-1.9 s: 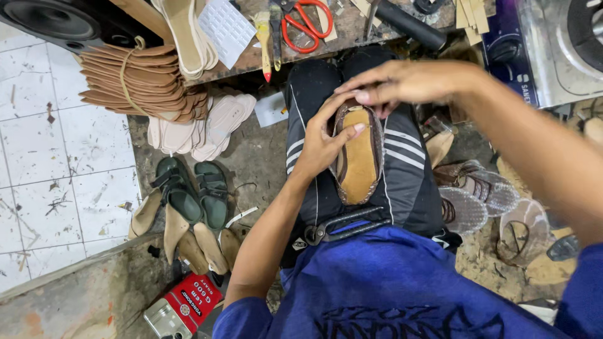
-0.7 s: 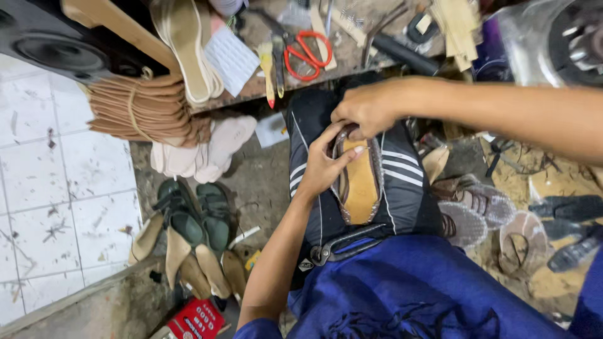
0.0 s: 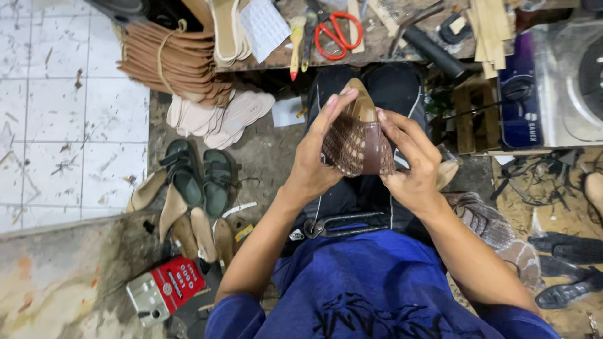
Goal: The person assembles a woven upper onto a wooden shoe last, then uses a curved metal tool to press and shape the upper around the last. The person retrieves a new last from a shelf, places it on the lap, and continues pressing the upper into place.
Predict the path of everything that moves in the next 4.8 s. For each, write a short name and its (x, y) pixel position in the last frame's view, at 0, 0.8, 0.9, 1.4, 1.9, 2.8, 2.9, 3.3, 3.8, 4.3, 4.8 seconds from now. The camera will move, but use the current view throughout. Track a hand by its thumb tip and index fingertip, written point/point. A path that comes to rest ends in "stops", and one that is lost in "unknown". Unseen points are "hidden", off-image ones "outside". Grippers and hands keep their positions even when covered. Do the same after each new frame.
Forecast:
wooden shoe last with brown woven upper: (358, 137) (353, 120) (346, 120) (359, 96) (361, 102) (362, 104) (362, 104) (364, 101) (364, 96) (365, 92) (368, 90)
dark metal pincers: (343, 226) (343, 226) (343, 226) (343, 226) (342, 200) (354, 147) (354, 148) (350, 143) (358, 134) (366, 127) (373, 121)
left hand: (368, 154)/(336, 97) (307, 140)/(311, 93) (296, 107)/(312, 97) (295, 103)/(302, 87) (330, 129)/(332, 96) (333, 133)/(337, 108) (333, 135)/(338, 110) (335, 135)/(337, 98) (340, 118)/(345, 86) (346, 114)/(354, 80) (358, 106)/(370, 71)
right hand: (374, 150)/(382, 118) (385, 130)/(382, 92) (392, 133)/(378, 96) (365, 146)/(354, 122) (340, 202)/(340, 197) (347, 162)/(358, 155) (347, 163)/(358, 157) (345, 154)/(358, 150) (368, 155)/(370, 143) (378, 146)/(381, 137) (388, 142)/(391, 132)

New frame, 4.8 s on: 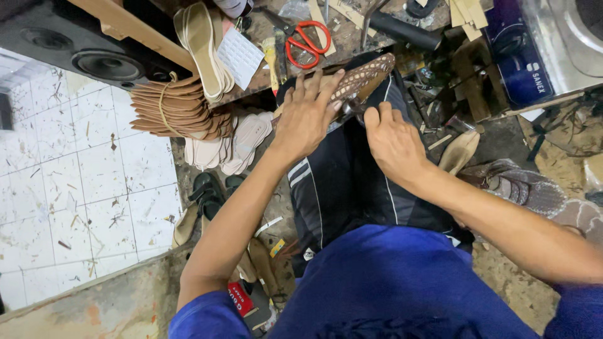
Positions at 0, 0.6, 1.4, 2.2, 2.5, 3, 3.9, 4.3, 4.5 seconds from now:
wooden shoe last with brown woven upper: (343, 88) (347, 85) (348, 84) (341, 92) (341, 89) (340, 91) (332, 79) stops
dark metal pincers: (360, 115) (371, 111) (377, 110) (387, 204) stops
cobbler's hammer with curved head and black handle: (396, 28) (396, 28) (396, 28) (397, 25) (461, 23) (383, 99) (344, 105) (368, 108) (385, 98)
left hand: (338, 106)/(340, 70) (345, 99)/(347, 66) (352, 91)/(355, 65) (332, 121)/(329, 72) (332, 107)/(337, 71) (334, 104)/(334, 74) (297, 105)/(288, 80) stops
right hand: (378, 133)/(377, 122) (377, 130)/(383, 117) (376, 124)/(383, 117) (409, 43)/(416, 24) (421, 60)/(430, 52) (376, 110)/(377, 100) (337, 121)/(342, 109) (344, 114)/(350, 103) (362, 110)/(367, 95)

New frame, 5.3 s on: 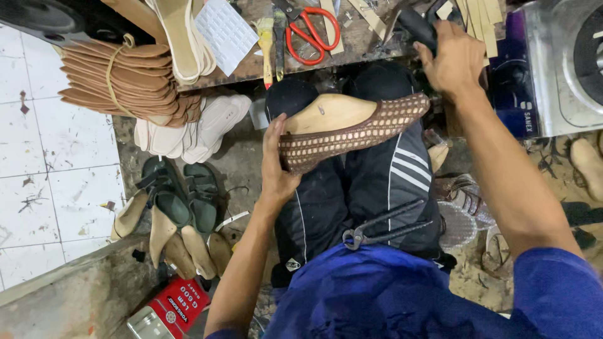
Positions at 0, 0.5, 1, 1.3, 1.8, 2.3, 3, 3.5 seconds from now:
wooden shoe last with brown woven upper: (349, 127) (331, 121) (334, 90) (335, 100) (346, 99) (368, 98) (363, 95) (358, 99)
dark metal pincers: (382, 229) (382, 229) (382, 229) (370, 236) (363, 208) (379, 143) (368, 139) (363, 132)
left hand: (318, 159)/(280, 122) (314, 142)/(274, 97) (334, 124)/(326, 79) (319, 103)/(318, 79) (326, 106)/(320, 79) (342, 118)/(346, 91) (338, 128)/(345, 100) (343, 124)/(346, 89)
right hand: (421, 46)/(436, 31) (382, 154)/(380, 96) (373, 201)/(393, 157) (380, 238)/(393, 216) (373, 224)/(378, 214) (373, 162)/(375, 151) (366, 157)/(377, 147) (362, 149)/(372, 142)

